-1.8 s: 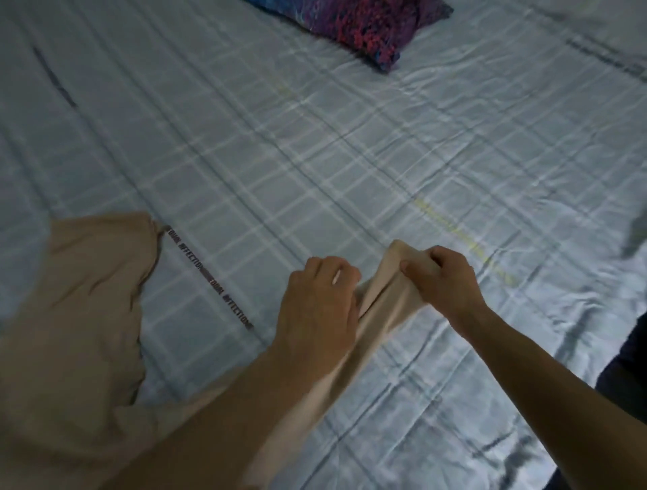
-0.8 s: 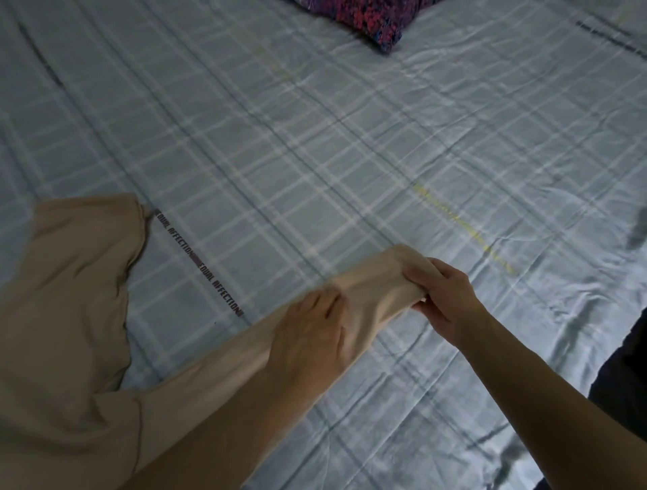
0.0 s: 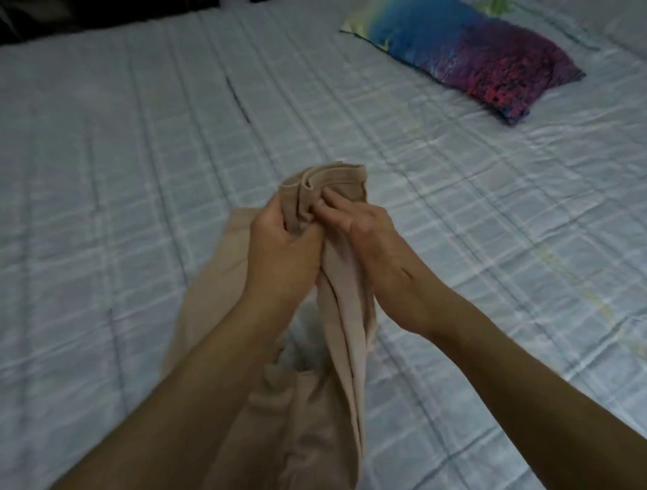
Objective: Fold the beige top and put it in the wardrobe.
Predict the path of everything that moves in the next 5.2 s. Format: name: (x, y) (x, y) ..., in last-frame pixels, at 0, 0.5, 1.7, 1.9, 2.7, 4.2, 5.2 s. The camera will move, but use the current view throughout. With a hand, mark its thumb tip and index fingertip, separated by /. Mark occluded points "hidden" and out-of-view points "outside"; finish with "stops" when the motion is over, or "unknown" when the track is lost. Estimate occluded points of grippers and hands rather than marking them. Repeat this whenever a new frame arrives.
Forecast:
beige long-sleeved top: (278, 389) (248, 354) (227, 420) (227, 459) outside (241, 377) (238, 383)
left hand: (323, 220)/(321, 191) (234, 277)/(236, 266) outside outside outside outside/(198, 466) (176, 489)/(187, 477)
right hand: (332, 215)/(320, 182) (264, 309)/(266, 282) outside outside outside outside/(266, 425) (289, 457)/(282, 424)

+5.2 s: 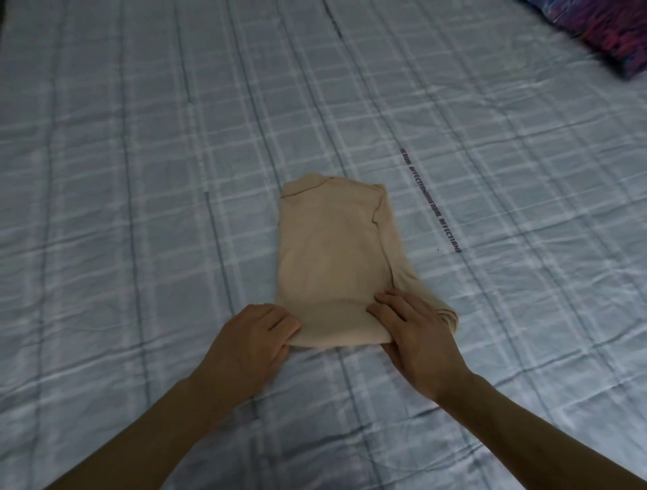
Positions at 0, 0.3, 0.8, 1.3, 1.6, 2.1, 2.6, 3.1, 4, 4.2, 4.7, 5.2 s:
beige long-sleeved top: (339, 268) (339, 328) (331, 263) (336, 257) (333, 258) (330, 260) (334, 256) (330, 252) hidden hidden hidden hidden
left hand: (287, 339)/(290, 336) (305, 405)/(309, 402) (269, 228)/(273, 220) (332, 283)/(328, 245) (316, 323)/(312, 285) (285, 291)/(280, 298) (300, 304)/(314, 277) (281, 287)/(294, 260) unknown
right hand: (376, 342)/(373, 313) (394, 403)/(382, 382) (380, 212)/(378, 185) (346, 271)/(348, 238) (357, 297)/(359, 254) (365, 287)/(362, 253) (347, 302)/(336, 258) (376, 284)/(360, 244) unknown

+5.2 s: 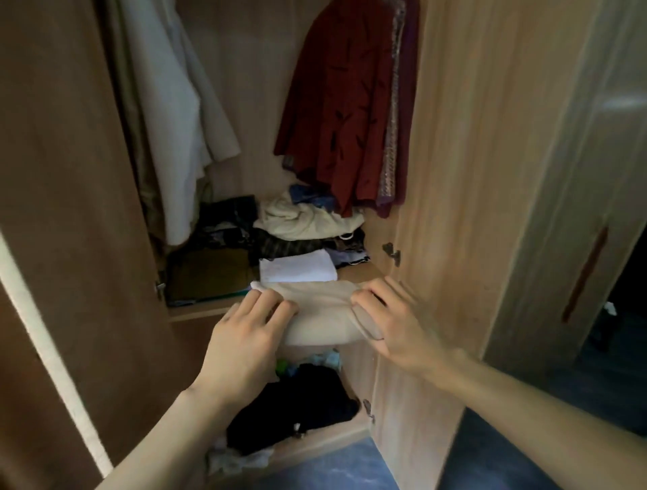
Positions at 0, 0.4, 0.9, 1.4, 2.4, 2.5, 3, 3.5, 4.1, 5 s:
beige long-sleeved top: (321, 313) (295, 276) (291, 241) (292, 244) (292, 260) stops
light wooden wardrobe door: (475, 207) (475, 207) (475, 207) (475, 207) (475, 207) (475, 207) (475, 207) (475, 207) (475, 207) (487, 176)
left hand: (268, 363)/(284, 321) (262, 284)/(269, 274) (267, 259)/(274, 244) (274, 252)/(277, 252) (289, 262)/(286, 258) (289, 261)/(285, 257) (300, 244)/(293, 246) (332, 253)/(324, 250) (381, 262)/(373, 260) (499, 253)/(485, 238)
right hand: (363, 330)/(356, 303) (330, 288)/(321, 271) (319, 242)/(309, 238) (315, 254)/(306, 247) (296, 252)/(294, 251) (300, 255)/(296, 250) (309, 247)/(307, 233) (350, 256)/(349, 240) (399, 271)/(399, 251) (518, 234)/(518, 220)

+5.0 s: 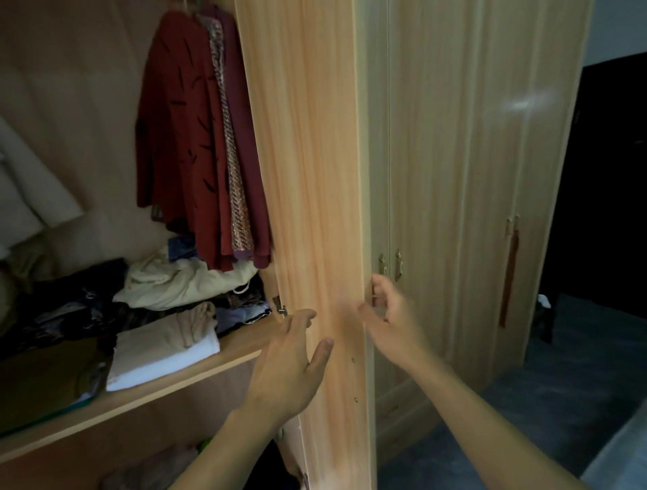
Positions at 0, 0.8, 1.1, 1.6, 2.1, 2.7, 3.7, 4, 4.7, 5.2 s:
light wooden wardrobe door: (318, 222) (244, 246) (207, 244) (186, 236) (186, 225) (188, 227) (131, 273) stops
left hand: (328, 336)/(317, 312) (224, 360)/(232, 325) (143, 357)/(150, 314) (111, 346)/(108, 308) (109, 329)/(103, 295) (110, 330)/(115, 301) outside outside unknown
right hand: (356, 299)/(357, 277) (231, 337)/(233, 285) (153, 337)/(162, 278) (131, 326)/(128, 268) (124, 314)/(128, 265) (139, 303)/(131, 262) outside outside outside outside

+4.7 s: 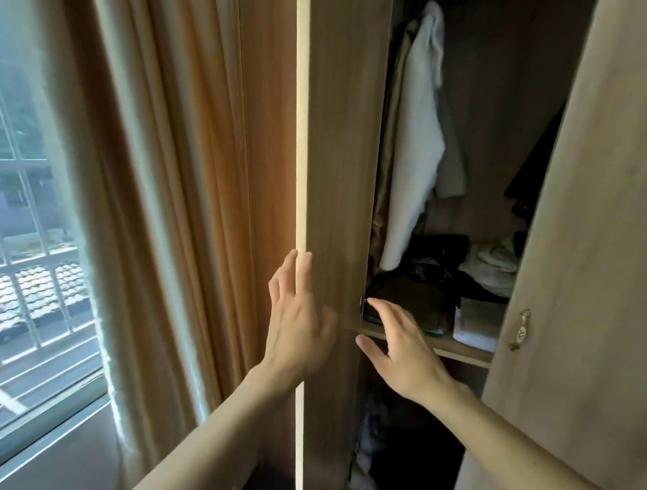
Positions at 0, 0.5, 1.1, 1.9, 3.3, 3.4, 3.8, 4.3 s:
light wooden wardrobe door: (581, 268) (581, 268) (581, 268) (581, 268) (637, 200) (639, 202) (640, 211) outside
light wooden wardrobe door: (334, 222) (344, 216) (394, 219) (455, 217) (440, 195) stops
left hand: (328, 305)/(309, 254) (335, 318)/(321, 264) (404, 328)/(412, 273) (497, 288)/(529, 255) (506, 270)/(513, 232) (504, 276)/(513, 232) (499, 282)/(509, 232) (501, 282)/(507, 233)
right hand: (357, 332)/(369, 294) (349, 322)/(360, 288) (405, 332)/(416, 291) (520, 309)/(524, 279) (526, 257)/(579, 218) (527, 262)/(579, 220) (530, 267)/(579, 223) (535, 266)/(579, 223)

